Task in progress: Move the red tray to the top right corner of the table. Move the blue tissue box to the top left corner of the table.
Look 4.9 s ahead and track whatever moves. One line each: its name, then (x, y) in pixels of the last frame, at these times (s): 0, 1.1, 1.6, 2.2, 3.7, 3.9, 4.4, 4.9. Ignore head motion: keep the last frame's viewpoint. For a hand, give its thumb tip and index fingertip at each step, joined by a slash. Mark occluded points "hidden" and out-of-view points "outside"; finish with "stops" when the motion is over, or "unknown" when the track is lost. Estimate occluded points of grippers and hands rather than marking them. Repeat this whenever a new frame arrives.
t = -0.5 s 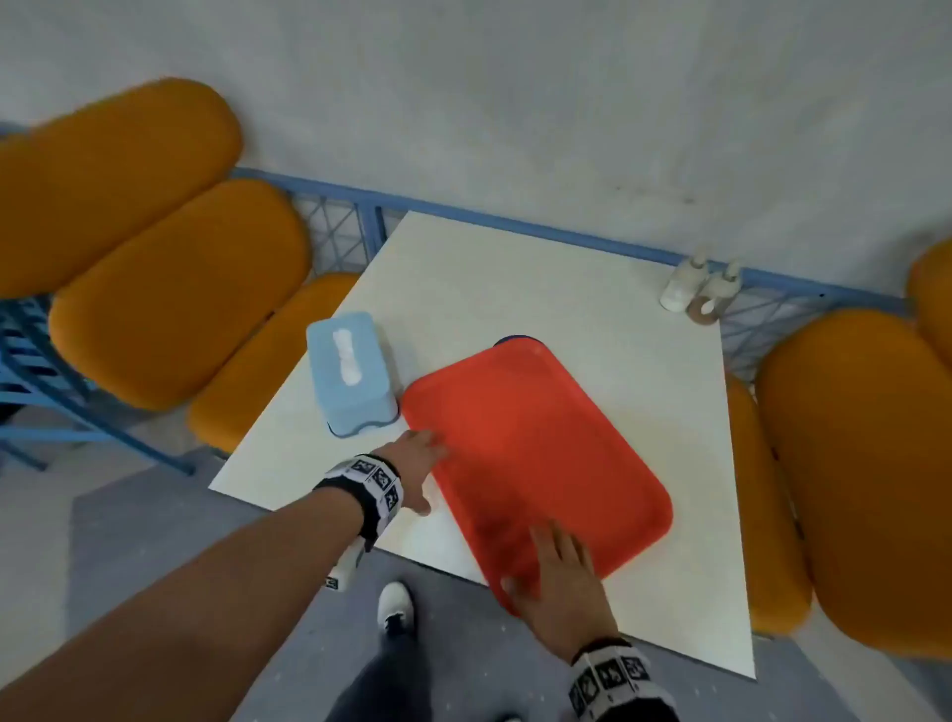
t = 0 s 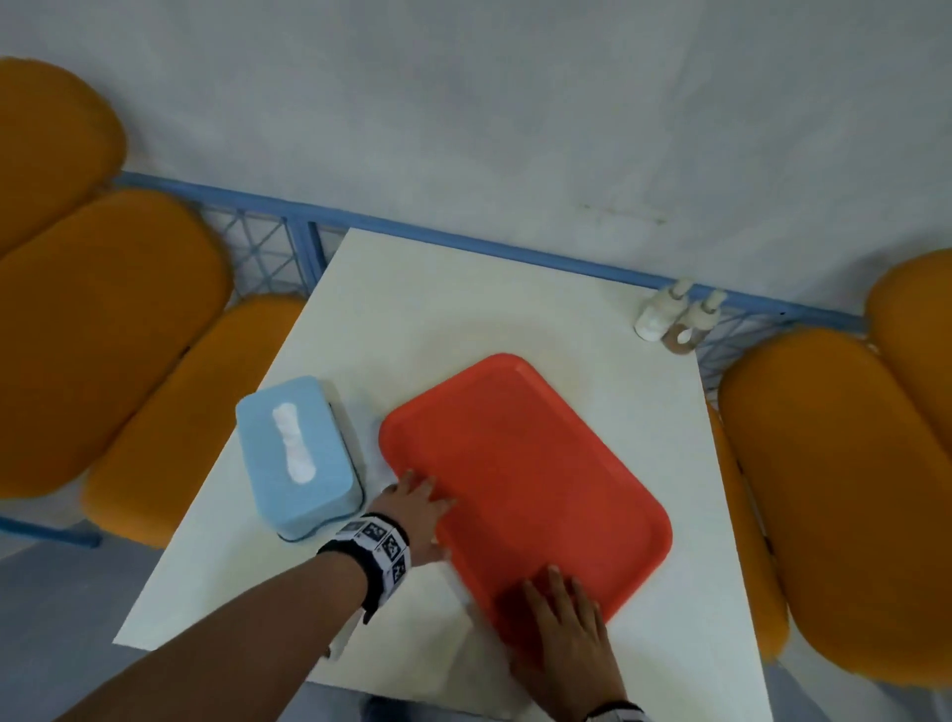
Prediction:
red tray: (525, 496) (521, 340) (510, 320) (525, 316) (533, 315) stops
left hand: (448, 550)/(451, 494) (447, 369)/(448, 334) (454, 370)/(456, 353) (466, 355)/(467, 364) (475, 355)/(473, 363) (476, 354)/(475, 362) (434, 372)/(445, 356) (250, 479)/(254, 393)
right hand: (508, 680)/(525, 611) (536, 427)/(541, 388) (573, 387)/(568, 363) (586, 382)/(585, 369) (603, 387)/(588, 374) (602, 385)/(587, 373) (554, 398)/(554, 375) (281, 512)/(336, 449)

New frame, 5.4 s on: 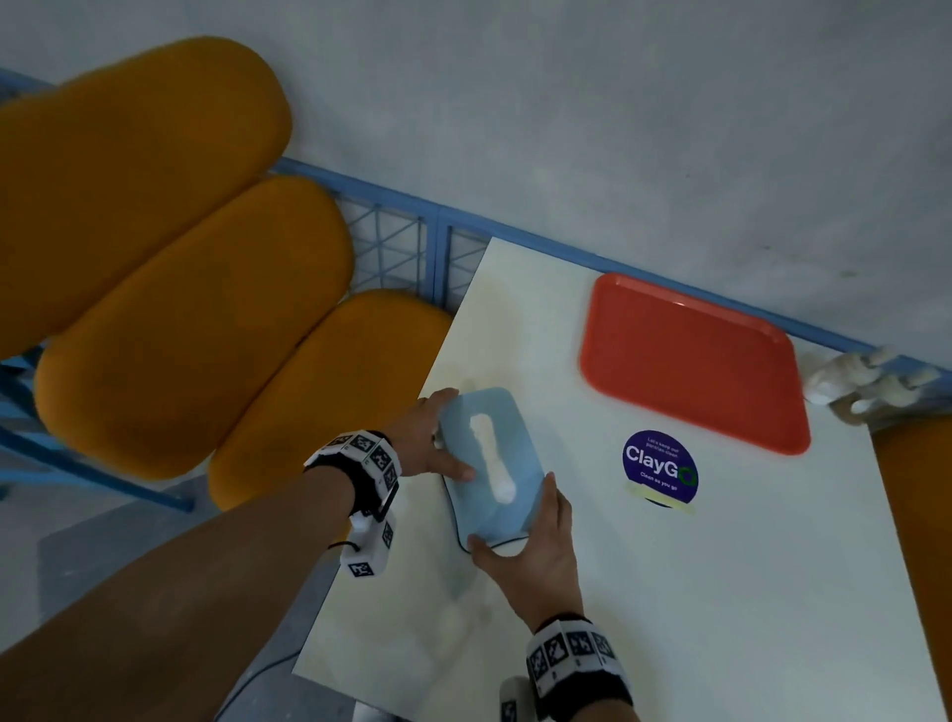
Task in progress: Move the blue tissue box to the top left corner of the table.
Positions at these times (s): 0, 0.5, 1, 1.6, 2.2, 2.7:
light blue tissue box: (492, 467) (533, 301) (537, 259) (546, 264) (544, 244) (543, 244)
left hand: (481, 477)/(459, 393) (521, 300)/(486, 265) (526, 258)/(497, 222) (520, 290)/(513, 260) (503, 254)/(502, 237) (501, 246)/(503, 239)
right hand: (469, 543)/(547, 473) (527, 353)/(576, 303) (535, 300)/(573, 255) (567, 296)/(576, 257) (564, 279)/(580, 248) (577, 280)/(579, 263)

